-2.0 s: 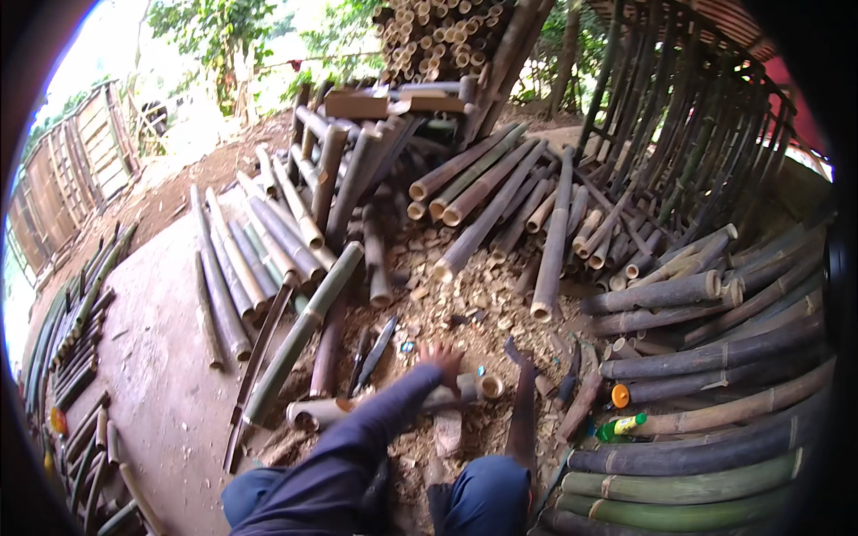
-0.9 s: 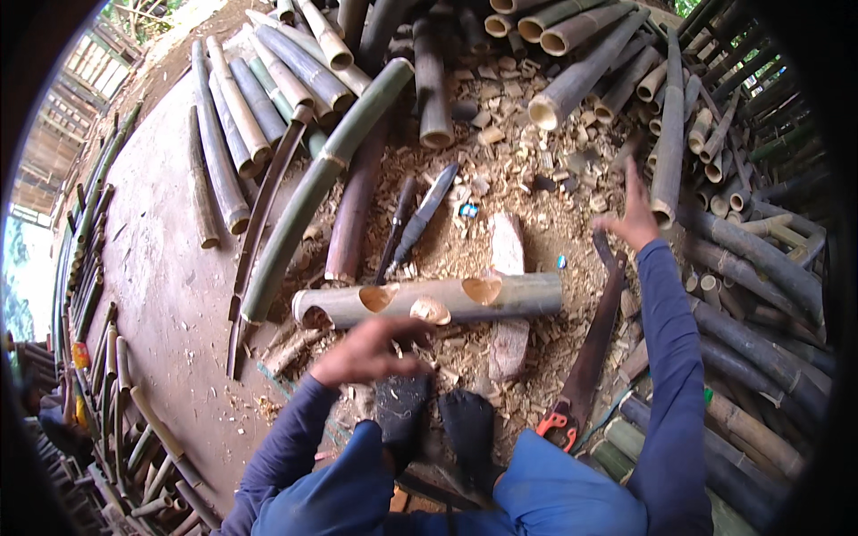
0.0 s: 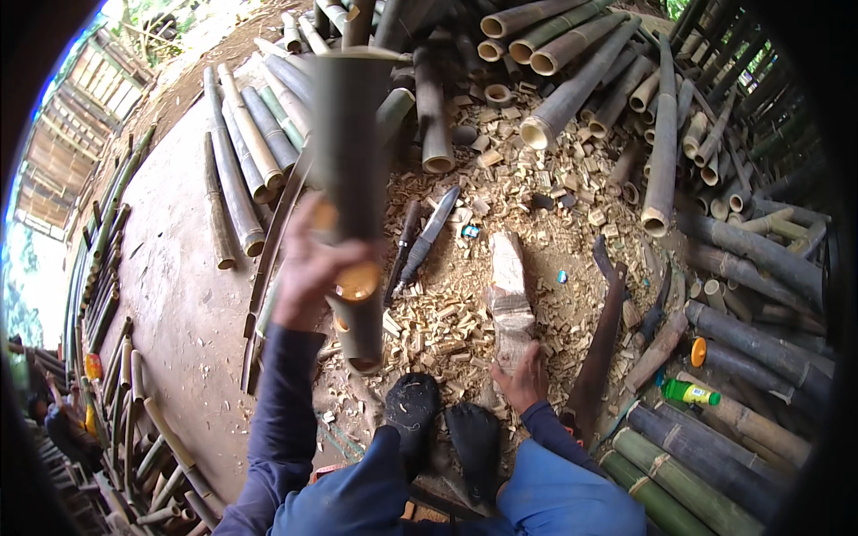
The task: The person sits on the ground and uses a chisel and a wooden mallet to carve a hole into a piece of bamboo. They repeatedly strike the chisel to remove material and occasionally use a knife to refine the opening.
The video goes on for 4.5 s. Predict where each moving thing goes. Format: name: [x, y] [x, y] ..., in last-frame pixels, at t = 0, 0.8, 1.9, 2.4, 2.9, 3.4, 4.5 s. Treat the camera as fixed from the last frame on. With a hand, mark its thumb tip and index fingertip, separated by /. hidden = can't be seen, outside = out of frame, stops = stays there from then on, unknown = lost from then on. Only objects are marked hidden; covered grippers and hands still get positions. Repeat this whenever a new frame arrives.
bamboo tube with carved holes: [351, 214] [397, 322] hidden hidden [353, 160] [410, 319] [477, 366]
slimmer grey bamboo tube: [244, 151] [244, 151] [244, 151] [244, 151] [244, 151] [244, 151] [217, 111]
pale wooden block: [511, 301] outside stops
left hand: [369, 248]/[359, 196] [385, 386]/[401, 383] [297, 259]/[363, 288] [424, 301]/[443, 310] [289, 170]/[296, 154] [298, 227]/[298, 219] [219, 162]/[237, 160]
right hand: [491, 368]/[534, 341] [571, 252]/[599, 238] unknown

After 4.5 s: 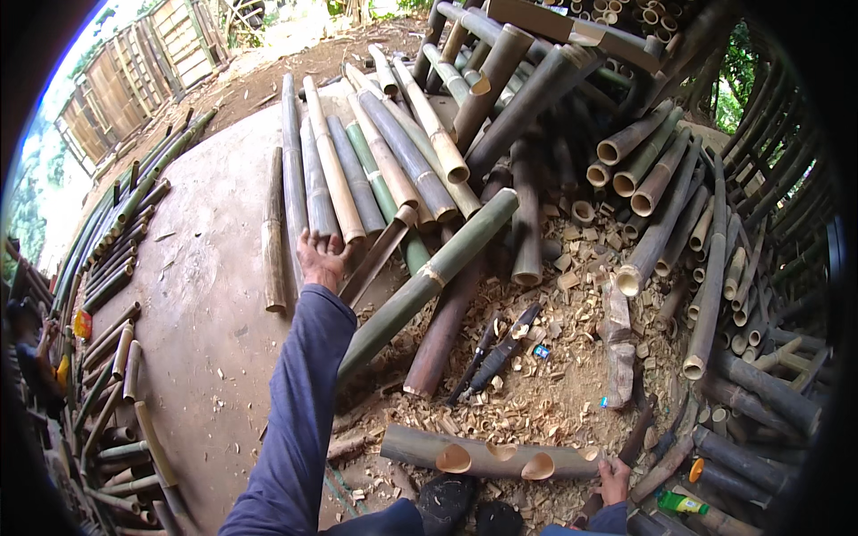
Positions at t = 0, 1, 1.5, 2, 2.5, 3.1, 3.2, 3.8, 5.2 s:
bamboo tube with carved holes: [491, 457] [493, 458] [477, 464] [473, 455] [477, 449] [457, 439] [451, 433] [449, 438] [435, 437]
thick plain grey bamboo tube: [355, 174] [355, 174] [335, 175] [344, 182] [356, 212] [347, 224] [371, 236] [474, 377] [470, 405]
slimmer grey bamboo tube: [316, 184] [319, 207] [291, 217] stops
hand saw with orange handle: [627, 450] [627, 450] [627, 450] [627, 450] [627, 450] [627, 450] [627, 450] [627, 450] [595, 458]
left hand: [303, 228]/[318, 229] [329, 262]/[325, 258] [336, 207]/[346, 216] [330, 234]/[343, 221] [343, 231]/[337, 247] [354, 307]/[350, 282] [369, 326]/[370, 289] [361, 414]/[387, 363] [336, 394]/[328, 383]
right hand: [603, 462]/[601, 465] [606, 458]/[605, 466] [595, 462]/[593, 469] [590, 455]/[589, 464] [590, 448]/[588, 457] [576, 446]/[576, 446] [570, 439]/[572, 432] [549, 446]/[549, 440] [597, 444]/[603, 449]

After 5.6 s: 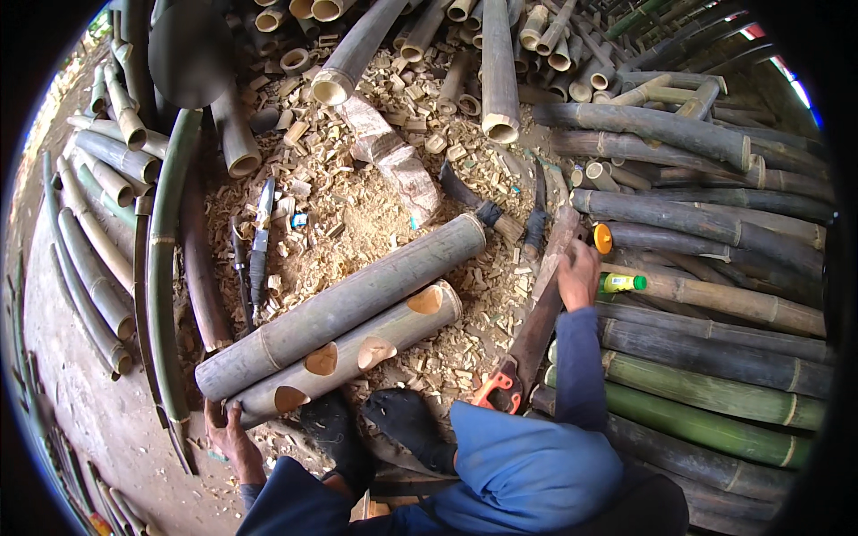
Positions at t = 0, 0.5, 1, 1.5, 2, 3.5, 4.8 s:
bamboo tube with carved holes: [346, 355] [340, 359] [334, 367] [335, 370] [324, 372] [326, 375] [340, 361]
thick plain grey bamboo tube: [343, 306] [343, 306] [343, 306] [343, 306] [343, 306] [358, 299] [363, 290]
hand saw with orange handle: [536, 324] [548, 307] stops
curved knife with wrapped handle: [480, 208] [493, 217] [464, 349] [411, 356] [361, 380] [329, 391] [418, 331]
left hand: [233, 404]/[210, 391] [232, 401]/[211, 396] [244, 408]/[221, 398] [244, 411]/[221, 400] [268, 408]/[202, 383] [310, 406]/[250, 349] [264, 414]/[222, 403]
right hand: [559, 257]/[573, 241] [513, 242]/[521, 217] [484, 313]/[486, 306] [440, 335]/[435, 325] [384, 386]/[377, 374] [356, 399]/[357, 390] [438, 322]/[430, 322]

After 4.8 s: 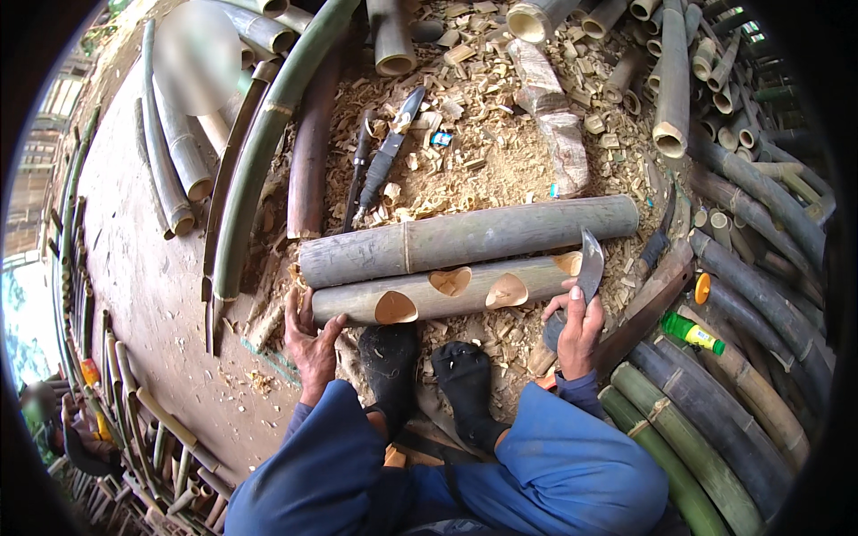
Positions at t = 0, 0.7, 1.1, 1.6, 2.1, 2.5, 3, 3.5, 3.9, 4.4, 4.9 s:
bamboo tube with carved holes: [449, 291] [513, 277] [520, 278] [516, 281] [514, 276] [512, 277] [466, 284] [448, 292] [449, 292] [447, 286] [454, 284]
curved knife with wrapped handle: [581, 288] [618, 273] [615, 274] [616, 273] [585, 278] [584, 278] [612, 288] [616, 283] [606, 281] [605, 276] [609, 272]
left hand: [343, 317]/[295, 290] [492, 308]/[505, 216] [497, 303]/[515, 217] [495, 306]/[510, 219] [495, 302]/[508, 217] [493, 307]/[507, 218] [322, 240]/[323, 245] [320, 280]/[318, 257] [315, 298]/[302, 277] [328, 313]/[287, 281] [334, 311]/[292, 281]
right hand: [576, 289]/[565, 286] [618, 287]/[610, 287] [616, 285]/[615, 292] [617, 284]/[616, 291] [582, 290]/[586, 293] [586, 292]/[589, 287] [582, 290]/[594, 276] [582, 280]/[593, 285] [582, 276]/[588, 284] [582, 273]/[590, 282] [585, 269]/[595, 277]

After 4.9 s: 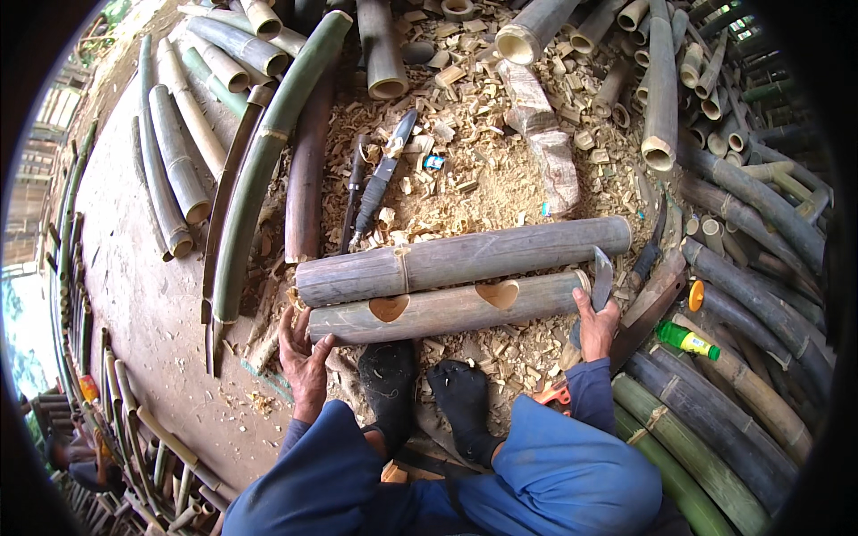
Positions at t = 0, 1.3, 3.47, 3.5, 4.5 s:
bamboo tube with carved holes: [448, 308] [472, 306] [482, 315] [481, 303] [200, 126]
curved knife with wrapped handle: [599, 289] [532, 302] [587, 314] [587, 310] [592, 301]
left hand: [332, 337]/[290, 309] [450, 332]/[458, 247] [360, 398]/[347, 345] [354, 403]/[340, 348] [267, 169]/[241, 135]
right hand: [576, 287]/[586, 294] [536, 317]/[542, 309] [576, 329]/[604, 317] [573, 328]/[601, 316] [580, 316]/[602, 311]

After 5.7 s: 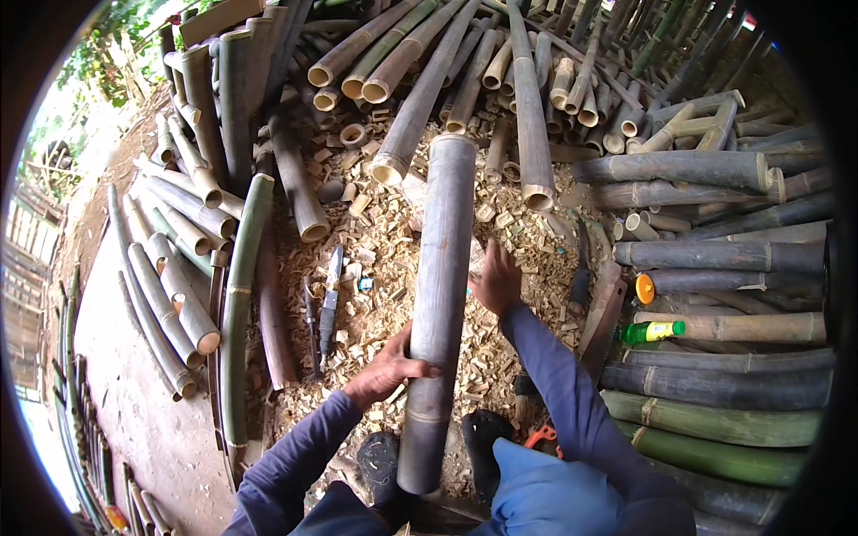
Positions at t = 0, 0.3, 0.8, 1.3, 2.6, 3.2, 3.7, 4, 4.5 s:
thick plain grey bamboo tube: [440, 308] [439, 341] [456, 372] [468, 388] [441, 368] [447, 383] [444, 360] [456, 337] [473, 317]
pale wooden block: [472, 249] [467, 268] [427, 317] [410, 310] [444, 317] stops
hand saw with orange handle: [598, 342] [598, 342] [598, 342] [598, 342] [588, 363] stops
left hand: [437, 372]/[437, 321] [453, 405]/[443, 369] [470, 414]/[458, 388] [456, 434]/[440, 405] [459, 367]/[451, 353] [463, 376]/[456, 362] [460, 377]/[451, 361] [473, 370]/[465, 357] [481, 350]/[474, 343]
right hand: [463, 272]/[495, 239] [462, 294]/[485, 259] [500, 335]/[491, 295] [503, 329]/[496, 309] [541, 409]/[562, 382] [526, 470]/[548, 458] [511, 496]/[527, 485] [477, 506]/[485, 493] [595, 384]/[608, 386]

